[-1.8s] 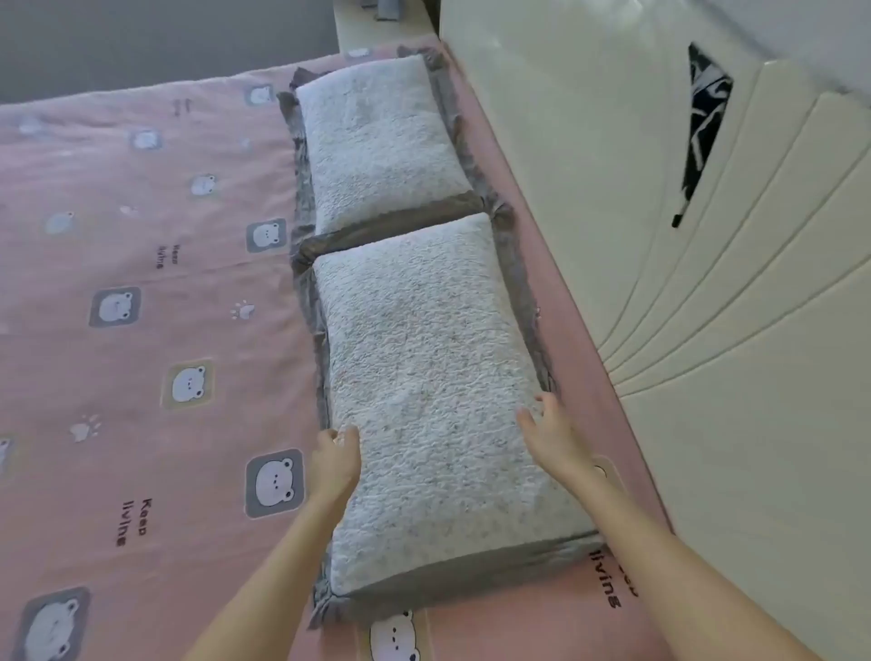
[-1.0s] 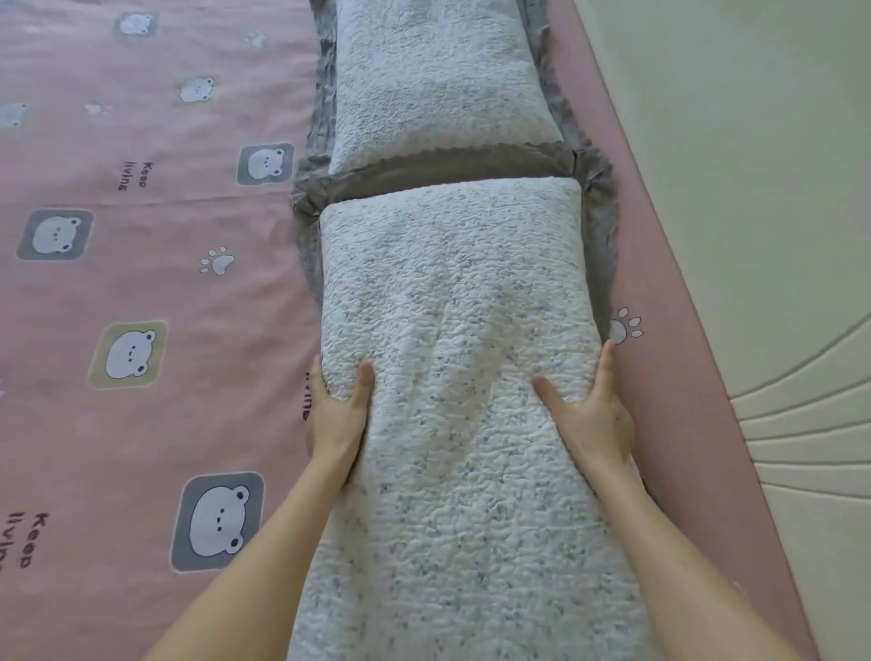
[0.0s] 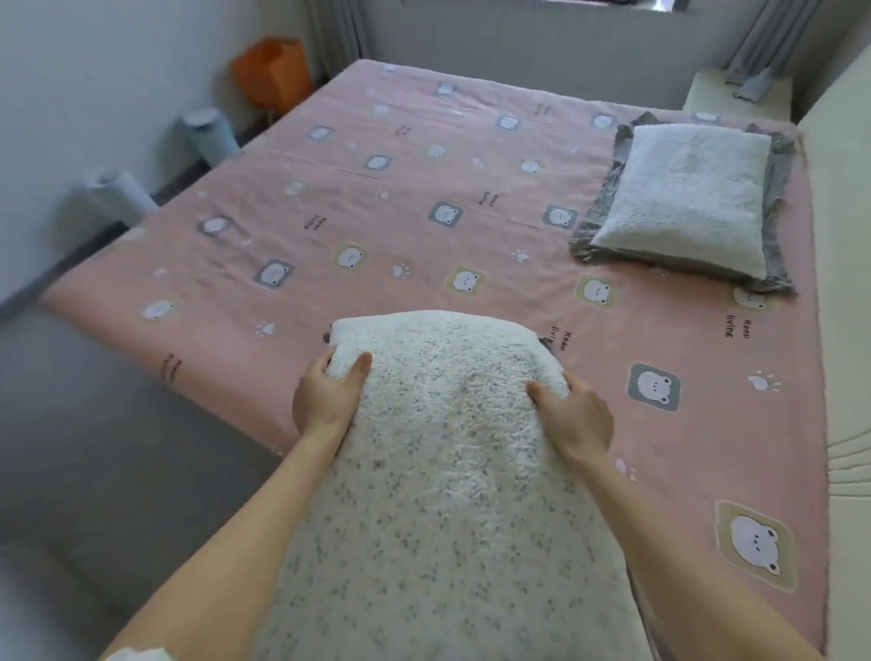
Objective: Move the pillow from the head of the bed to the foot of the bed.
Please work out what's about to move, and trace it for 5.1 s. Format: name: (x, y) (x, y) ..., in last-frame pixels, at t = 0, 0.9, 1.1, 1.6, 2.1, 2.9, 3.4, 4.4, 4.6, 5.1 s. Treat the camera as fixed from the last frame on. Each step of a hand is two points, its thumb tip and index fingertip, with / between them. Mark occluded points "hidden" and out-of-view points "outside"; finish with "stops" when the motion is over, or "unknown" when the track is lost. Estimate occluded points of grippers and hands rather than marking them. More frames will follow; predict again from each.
white floral pillow with gray ruffle: (446, 484) (242, 382) (228, 351) (226, 281) (261, 242) (302, 205) stops
white floral pillow with gray ruffle: (691, 198) (691, 198) (691, 198) (691, 198) (691, 198) (691, 198) (691, 198) (691, 198) (691, 198) (674, 246)
left hand: (370, 347)/(340, 348) outside/(0, 231) (15, 179)/(16, 187) (63, 105)/(69, 113) (141, 124)/(144, 119) (295, 228)/(287, 236) (535, 305)/(529, 316) (615, 295)/(617, 301) (613, 289)/(612, 294) (647, 227)/(616, 219)
right hand: (531, 377)/(557, 370) (176, 236)/(205, 242) (173, 205)/(201, 208) (161, 138)/(191, 150) (205, 159)/(217, 156) (289, 333)/(260, 346) (516, 446)/(514, 457) (658, 321)/(677, 313) (651, 324)/(671, 315) (656, 331)/(670, 321)

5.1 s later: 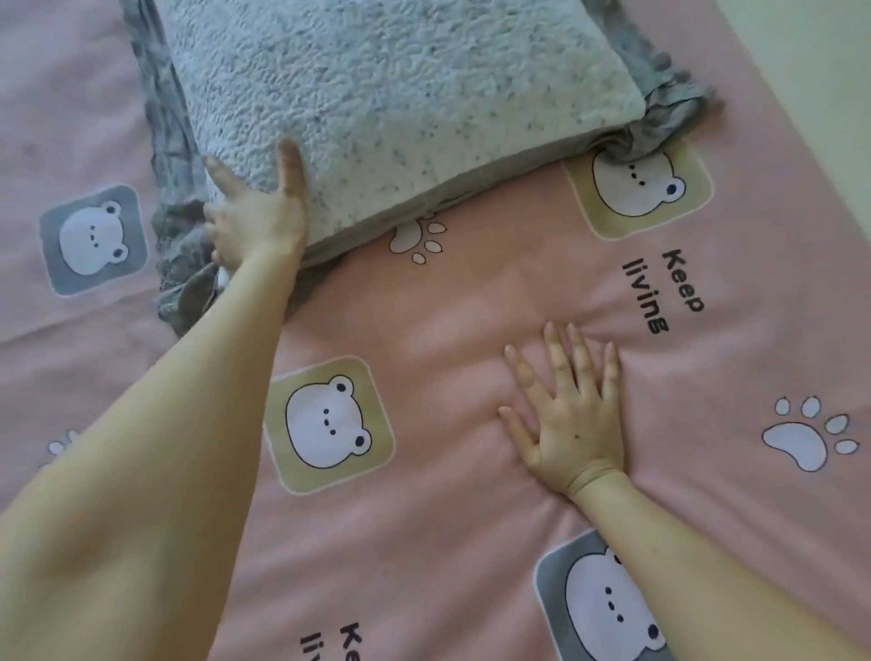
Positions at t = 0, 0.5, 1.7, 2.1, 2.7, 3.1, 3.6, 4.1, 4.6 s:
white floral pillow with gray ruffle: (395, 89) (427, 101) (412, 540) (422, 538) (444, 566) outside outside outside outside
left hand: (288, 143)/(205, 161) (295, 159)/(251, 174) outside outside outside unknown
right hand: (506, 397)/(514, 340) (504, 391)/(513, 335) outside outside outside unknown

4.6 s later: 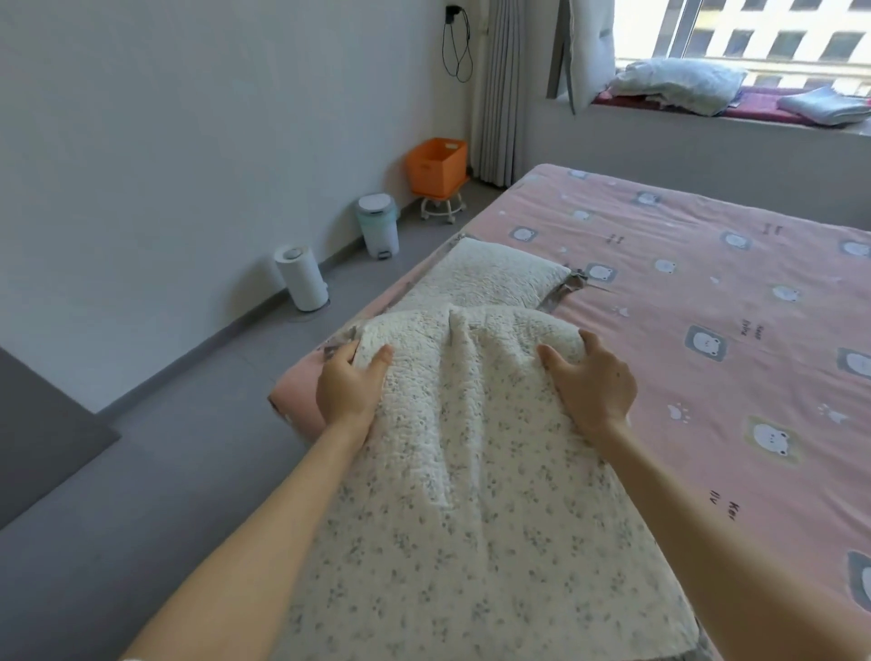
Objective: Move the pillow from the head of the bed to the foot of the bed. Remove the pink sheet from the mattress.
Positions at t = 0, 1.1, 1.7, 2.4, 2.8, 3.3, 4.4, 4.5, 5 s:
white floral pillow with gray ruffle: (479, 484) (466, 313) stops
pink bear-print bed sheet: (708, 313) (708, 313) (708, 313) (708, 313) (708, 313) (708, 313) outside outside outside
left hand: (387, 340)/(366, 336) (422, 231)/(421, 230) (718, 422)/(710, 424) outside unknown
right hand: (544, 341)/(580, 324) (504, 249)/(516, 252) (713, 572)/(696, 593) unknown

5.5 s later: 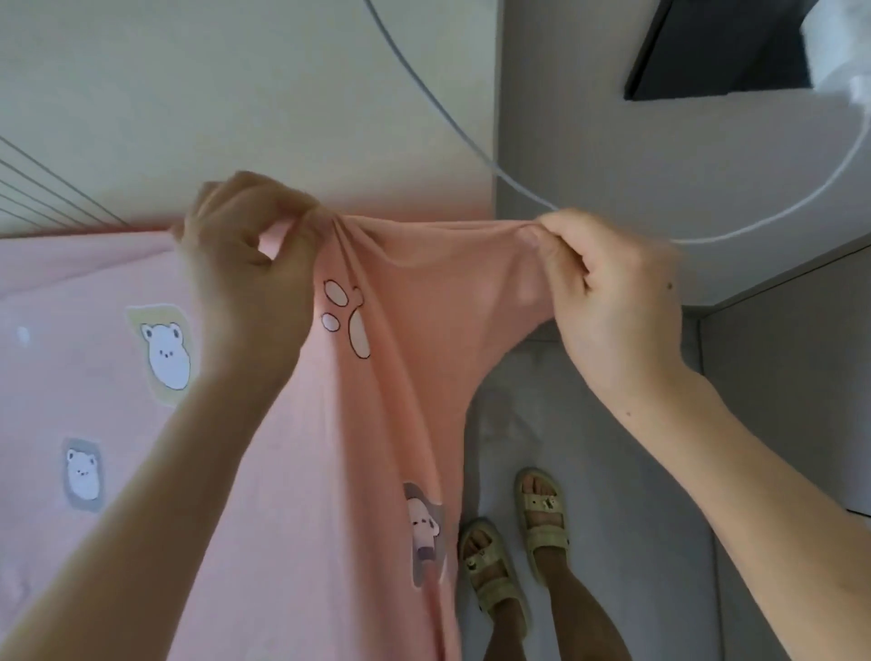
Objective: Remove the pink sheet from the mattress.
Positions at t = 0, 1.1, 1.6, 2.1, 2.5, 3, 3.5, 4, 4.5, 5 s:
pink bear-print bed sheet: (293, 436) (1, 614) (91, 612) (91, 612) (91, 612) (91, 612) hidden outside hidden hidden
left hand: (321, 205)/(324, 204) (301, 355)/(291, 304) outside unknown
right hand: (538, 219)/(532, 235) (526, 355)/(464, 363) outside unknown

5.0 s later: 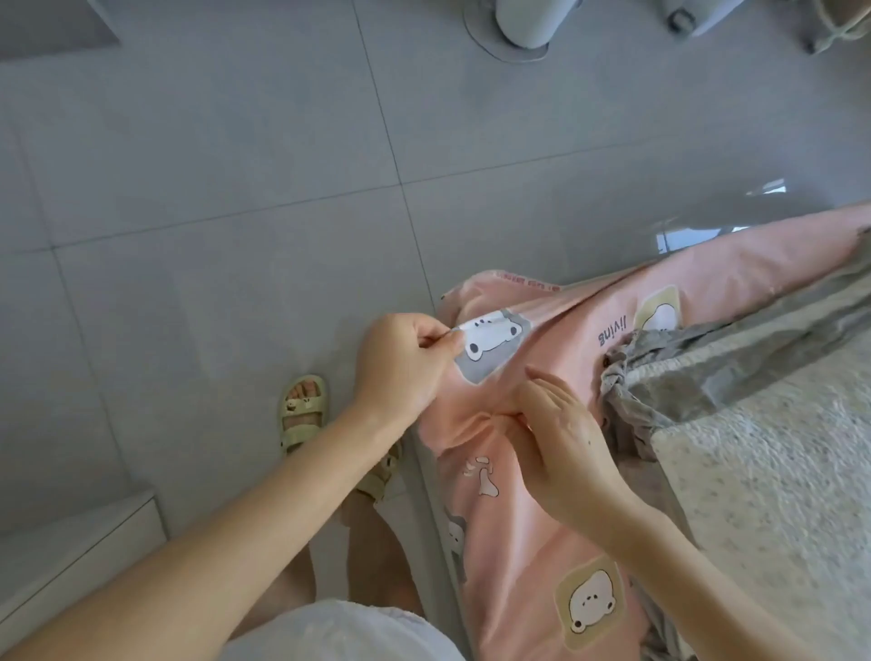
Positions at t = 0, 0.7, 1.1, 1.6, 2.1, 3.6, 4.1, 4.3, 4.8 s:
pink bear-print bed sheet: (544, 525) (693, 536) (729, 601) hidden hidden outside stops
left hand: (455, 330)/(458, 351) (691, 307)/(651, 324) (764, 393)/(754, 402) unknown
right hand: (503, 403)/(506, 422) (842, 391)/(778, 372) outside outside unknown

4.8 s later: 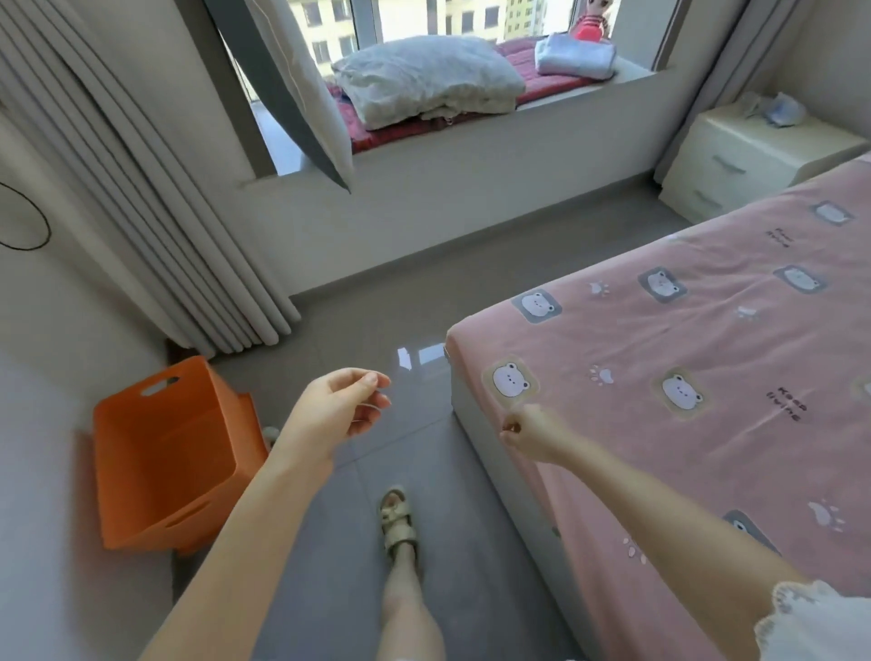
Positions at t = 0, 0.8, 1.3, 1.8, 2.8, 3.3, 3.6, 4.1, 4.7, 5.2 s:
pink bear-print bed sheet: (721, 375) (552, 323) (549, 294) (566, 274) (639, 188) (698, 178) (740, 209) (714, 208) (563, 197) (543, 198)
left hand: (374, 373)/(390, 385) (391, 316)/(397, 315) (472, 315)/(470, 329) (479, 317)/(472, 324) (475, 143)/(470, 138) (493, 127)/(491, 141) (514, 154)/(507, 168) (471, 206)/(469, 211) (411, 74)/(404, 81) (369, 179)/(373, 185)
right hand: (514, 432)/(522, 440) (457, 347)/(454, 349) (457, 297)/(463, 304) (489, 247)/(495, 259) (537, 182)/(536, 188) (558, 148)/(560, 161) (620, 166)/(616, 165) (586, 186)/(581, 182) (502, 208)/(502, 202) (490, 194)/(490, 192)

